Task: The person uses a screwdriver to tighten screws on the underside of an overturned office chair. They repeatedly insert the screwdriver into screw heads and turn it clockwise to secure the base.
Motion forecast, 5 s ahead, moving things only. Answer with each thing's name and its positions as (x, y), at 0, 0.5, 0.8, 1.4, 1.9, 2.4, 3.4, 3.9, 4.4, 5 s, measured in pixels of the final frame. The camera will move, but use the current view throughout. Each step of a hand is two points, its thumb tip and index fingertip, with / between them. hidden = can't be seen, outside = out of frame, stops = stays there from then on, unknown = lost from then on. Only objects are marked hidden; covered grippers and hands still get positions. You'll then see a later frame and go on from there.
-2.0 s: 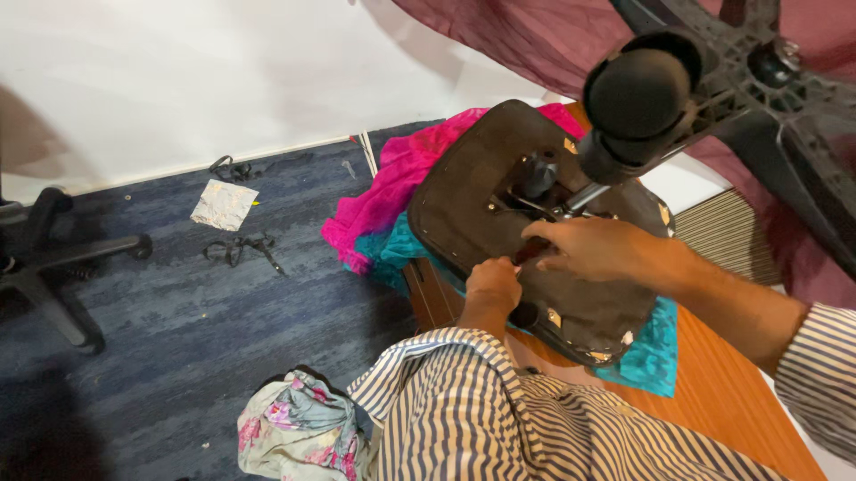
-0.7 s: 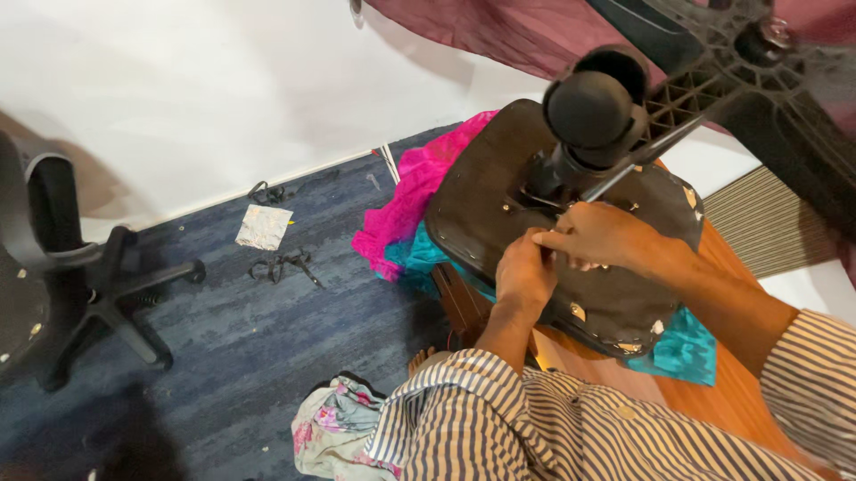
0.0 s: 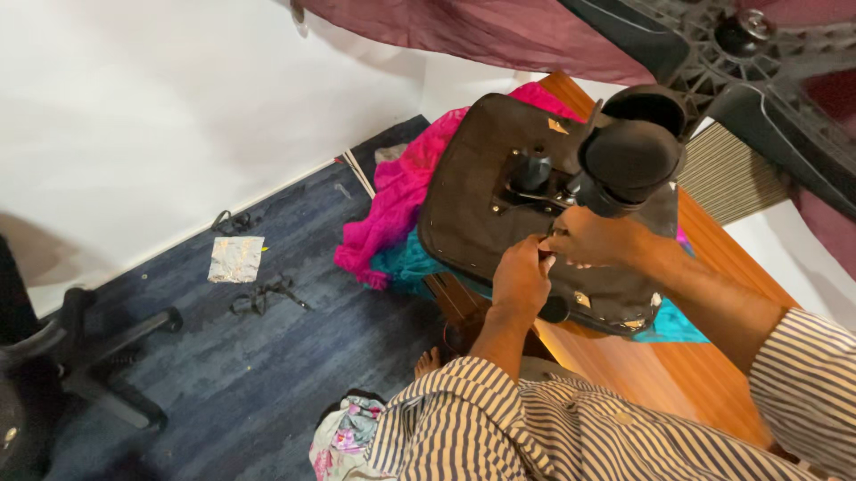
left hand: (552, 256)/(546, 243) (552, 258)/(538, 247) (559, 253)/(540, 239) (558, 242)/(549, 232) (539, 268)/(522, 248) (533, 271)/(510, 255) (529, 261)/(517, 264) (526, 264)/(520, 263) (529, 271)/(521, 265) (528, 263)/(517, 265)
right hand: (543, 245)/(563, 254) (558, 256)/(538, 243) (575, 252)/(545, 239) (554, 226)/(591, 239) (565, 250)/(552, 234) (542, 235)/(576, 248) (543, 259)/(545, 243) (559, 260)/(541, 234) (543, 248)/(552, 240) (553, 255)/(553, 241)

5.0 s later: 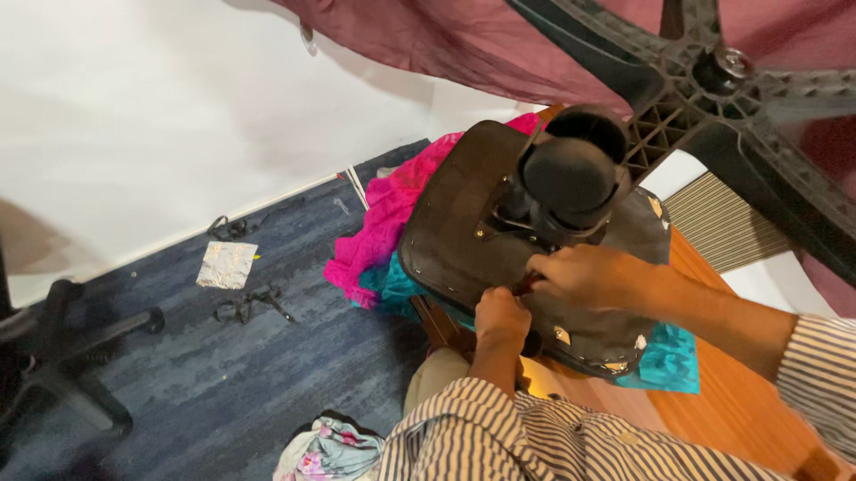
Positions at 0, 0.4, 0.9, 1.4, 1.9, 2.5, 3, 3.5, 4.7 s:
dark red-handled screwdriver: (530, 282) (538, 273) (540, 273) (538, 274) (537, 263) (534, 269) (538, 269) (534, 272) (543, 281)
left hand: (518, 298)/(508, 298) (539, 290)/(528, 277) (547, 281)/(536, 265) (542, 280)/(529, 267) (538, 273)/(529, 253) (543, 271)/(534, 257) (551, 280)/(540, 262) (544, 284)/(536, 259) (559, 293)/(532, 270)
right hand: (538, 291)/(540, 277) (528, 285)/(532, 272) (536, 290)/(522, 263) (535, 275)/(540, 262) (533, 276)/(528, 253) (532, 270)/(543, 257) (545, 271)/(545, 257) (545, 275)/(541, 258) (540, 273)/(558, 275)

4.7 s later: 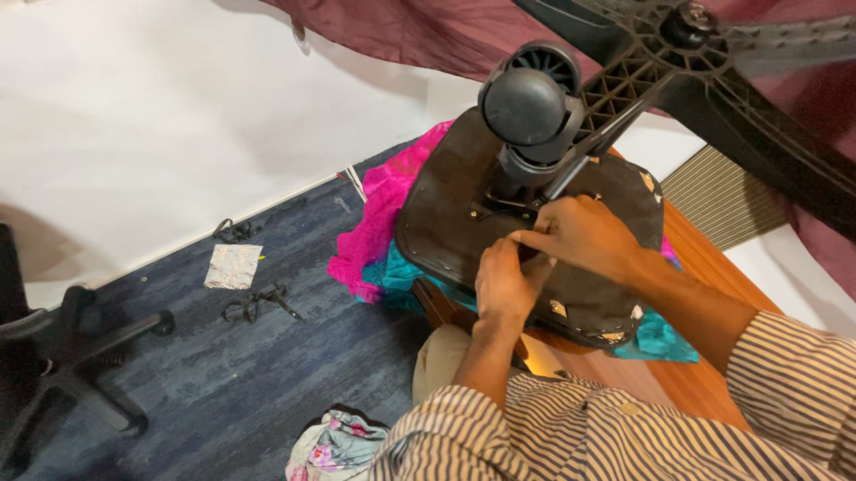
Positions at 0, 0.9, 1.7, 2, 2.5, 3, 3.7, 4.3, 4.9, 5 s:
dark red-handled screwdriver: (530, 251) (523, 247) (518, 237) (523, 240) (525, 236) (584, 248) (605, 308) (593, 308) (595, 300) (597, 295)
left hand: (546, 263)/(520, 242) (534, 256)/(517, 241) (529, 249)/(515, 238) (533, 248)/(519, 225) (530, 249)/(520, 231) (583, 260)/(583, 238) (561, 323)/(558, 313) (561, 328)/(554, 317) (604, 314)/(594, 294) (599, 312)/(596, 289)
right hand: (525, 241)/(544, 244) (523, 241)/(540, 235) (524, 230)/(529, 226) (522, 231)/(529, 226) (527, 235)/(535, 220) (603, 260)/(603, 233) (630, 314)/(636, 289) (613, 312)/(612, 287) (593, 293)/(620, 279) (598, 296)/(596, 266)

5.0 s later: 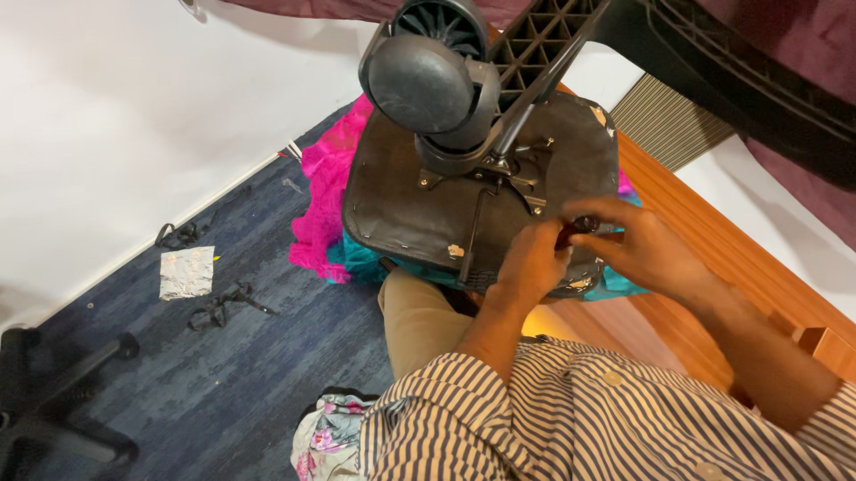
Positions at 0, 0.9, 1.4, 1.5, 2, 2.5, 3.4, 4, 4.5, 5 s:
dark red-handled screwdriver: (568, 234) (556, 238) (557, 230) (556, 228) (559, 229) (556, 229) (548, 242) (555, 249) (556, 251) (555, 233)
left hand: (573, 249)/(567, 225) (567, 251)/(560, 214) (575, 246)/(555, 194) (570, 243)/(554, 193) (564, 242)/(558, 190) (565, 241)/(556, 195) (534, 267)/(522, 256) (538, 274)/(518, 250) (535, 282)/(522, 264) (555, 247)/(546, 241)
right hand: (569, 238)/(563, 205) (557, 237)/(543, 213) (570, 223)/(579, 222) (565, 220)/(574, 212) (556, 231)/(549, 207) (559, 228)/(561, 209) (547, 233)/(578, 252) (562, 263)/(546, 243) (573, 262)/(554, 245) (548, 245)/(535, 216)

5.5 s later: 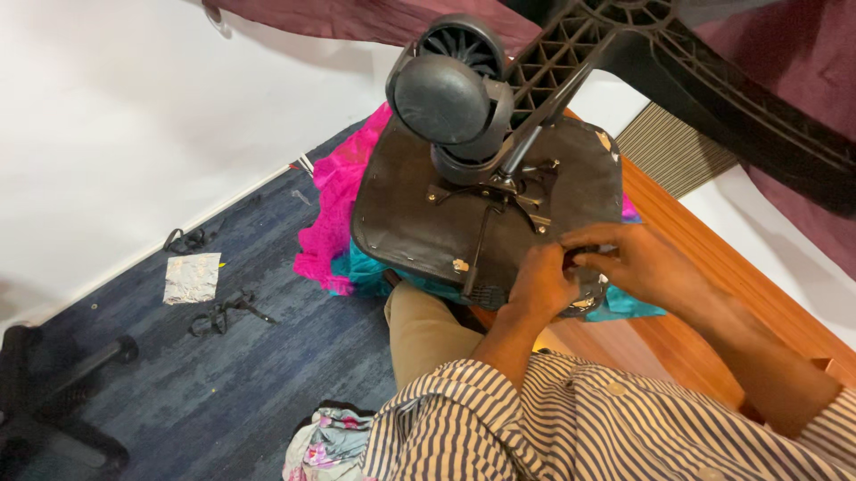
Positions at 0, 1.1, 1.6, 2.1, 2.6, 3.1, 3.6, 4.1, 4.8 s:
dark red-handled screwdriver: (571, 258) (566, 250) (560, 247) (557, 247) (559, 242) (563, 251) (640, 258) (651, 285) (644, 291)
left hand: (577, 267)/(571, 251) (579, 260)/(566, 234) (580, 257)/(567, 244) (562, 261)/(557, 237) (570, 252)/(566, 229) (573, 262)/(564, 241) (620, 270)/(622, 250) (595, 319)/(599, 302) (589, 328)/(596, 305)
right hand: (570, 257)/(557, 236) (578, 245)/(589, 232) (573, 255)/(556, 224) (568, 252)/(549, 227) (563, 244)/(562, 214) (571, 253)/(555, 234) (652, 261)/(652, 245) (674, 282)/(675, 268) (666, 289)/(669, 262)

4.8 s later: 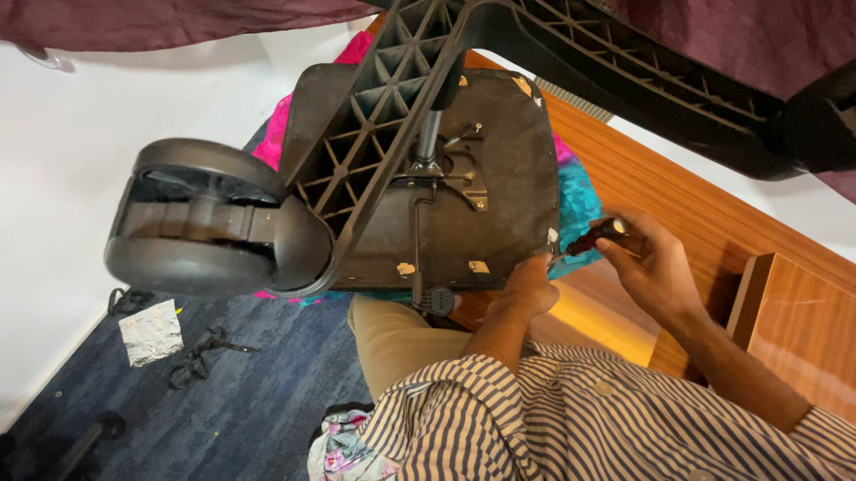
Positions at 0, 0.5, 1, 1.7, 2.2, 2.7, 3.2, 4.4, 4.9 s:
left hand: (545, 285)/(549, 257) (544, 285)/(544, 255) (575, 248)/(580, 218) (604, 255)/(596, 222) (605, 247)/(597, 215) (598, 247)/(586, 214) (594, 245)/(586, 215) (596, 248)/(585, 218) (597, 247)/(588, 225)
right hand: (601, 244)/(600, 214) (598, 227)/(604, 197) (590, 241)/(575, 214) (597, 227)/(594, 208) (603, 235)/(592, 210) (608, 250)/(573, 226) (600, 225)/(600, 206) (596, 213)/(610, 227) (577, 244)/(572, 209)

